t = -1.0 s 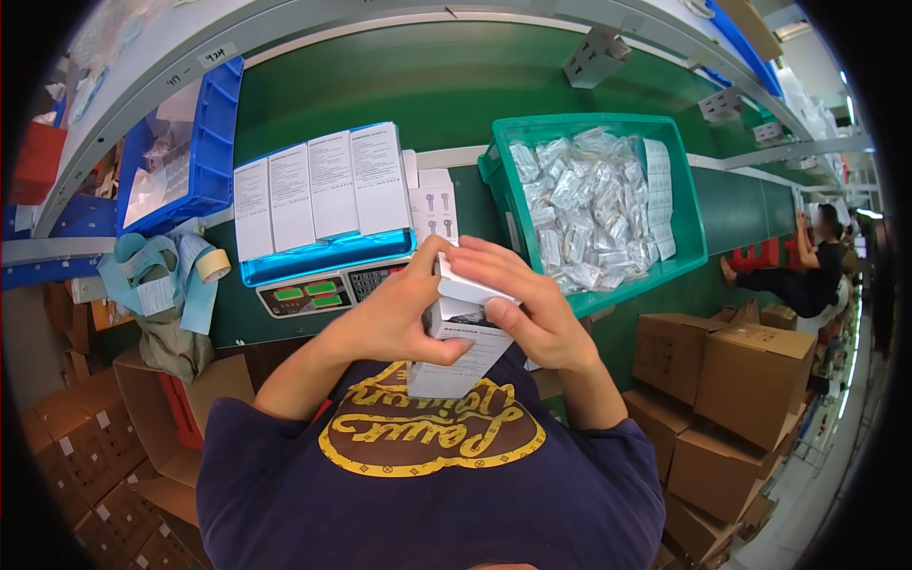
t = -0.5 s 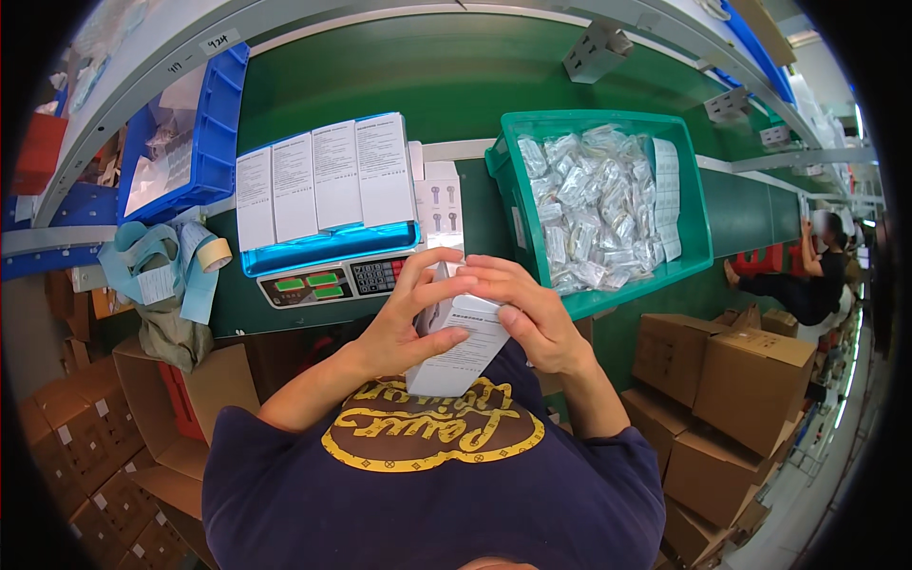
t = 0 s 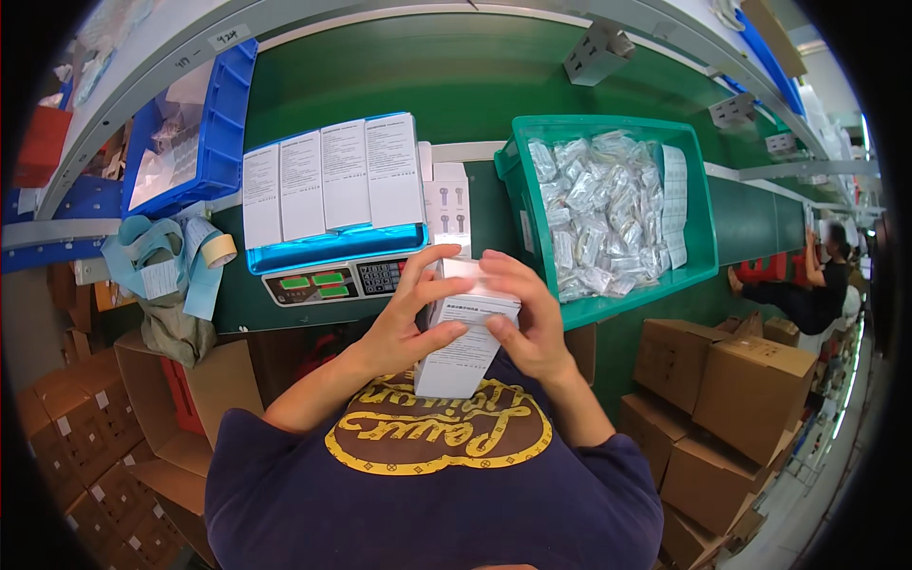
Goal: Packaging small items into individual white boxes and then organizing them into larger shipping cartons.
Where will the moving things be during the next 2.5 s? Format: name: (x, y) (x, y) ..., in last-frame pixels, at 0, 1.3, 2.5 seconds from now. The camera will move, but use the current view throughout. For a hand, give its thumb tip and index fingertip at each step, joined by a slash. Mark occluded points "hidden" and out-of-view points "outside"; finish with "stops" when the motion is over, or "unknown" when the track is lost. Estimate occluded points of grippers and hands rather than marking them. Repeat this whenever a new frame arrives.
white printed product box: (465, 331) (390, 165) (390, 165)
white printed product box: (597, 54) (597, 54) (539, 112)
small clear plastic packet: hidden (603, 189) (580, 106)
left hand: (460, 328)/(466, 274) (483, 91)/(474, 45) (522, 161)/(503, 86)
right hand: (481, 316)/(473, 288) (583, 209)/(598, 181) (556, 133)/(576, 106)

